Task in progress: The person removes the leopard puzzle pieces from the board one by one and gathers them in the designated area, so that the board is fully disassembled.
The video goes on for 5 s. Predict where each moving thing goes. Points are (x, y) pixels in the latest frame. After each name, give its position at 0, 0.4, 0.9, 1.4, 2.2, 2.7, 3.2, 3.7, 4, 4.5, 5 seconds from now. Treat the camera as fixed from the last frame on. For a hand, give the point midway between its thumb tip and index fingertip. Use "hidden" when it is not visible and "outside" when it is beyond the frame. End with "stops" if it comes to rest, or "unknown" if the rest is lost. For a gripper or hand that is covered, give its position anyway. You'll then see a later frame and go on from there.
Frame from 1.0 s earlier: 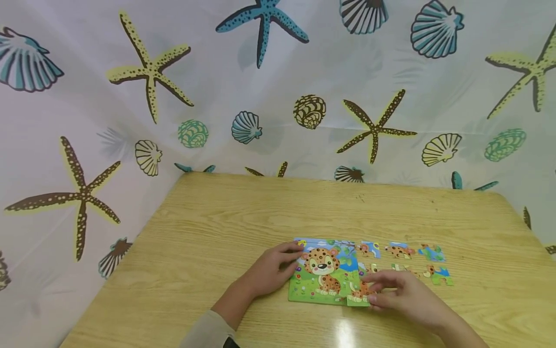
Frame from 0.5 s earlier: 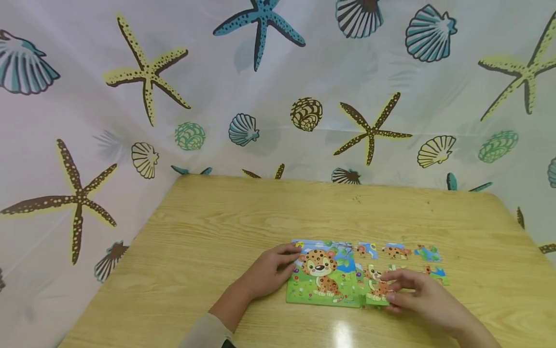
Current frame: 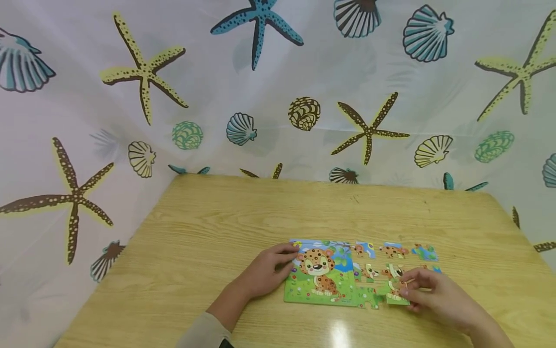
green puzzle edge piece with leopard body and paws: (397, 293) (405, 297) (405, 298) stops
right hand: (372, 276) (379, 279) (378, 280) (381, 276) (359, 268) (329, 261) (318, 264) (315, 270) (315, 273) (317, 274) (321, 269)

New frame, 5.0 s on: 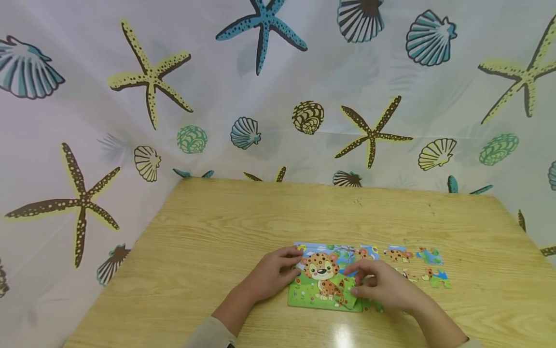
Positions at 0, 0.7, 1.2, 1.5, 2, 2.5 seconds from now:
green puzzle corner piece with leopard tail: (347, 294) (364, 292) (383, 290) (397, 287) (417, 288) (443, 297)
right hand: (326, 271) (342, 272) (360, 272) (371, 269) (392, 270) (411, 277)

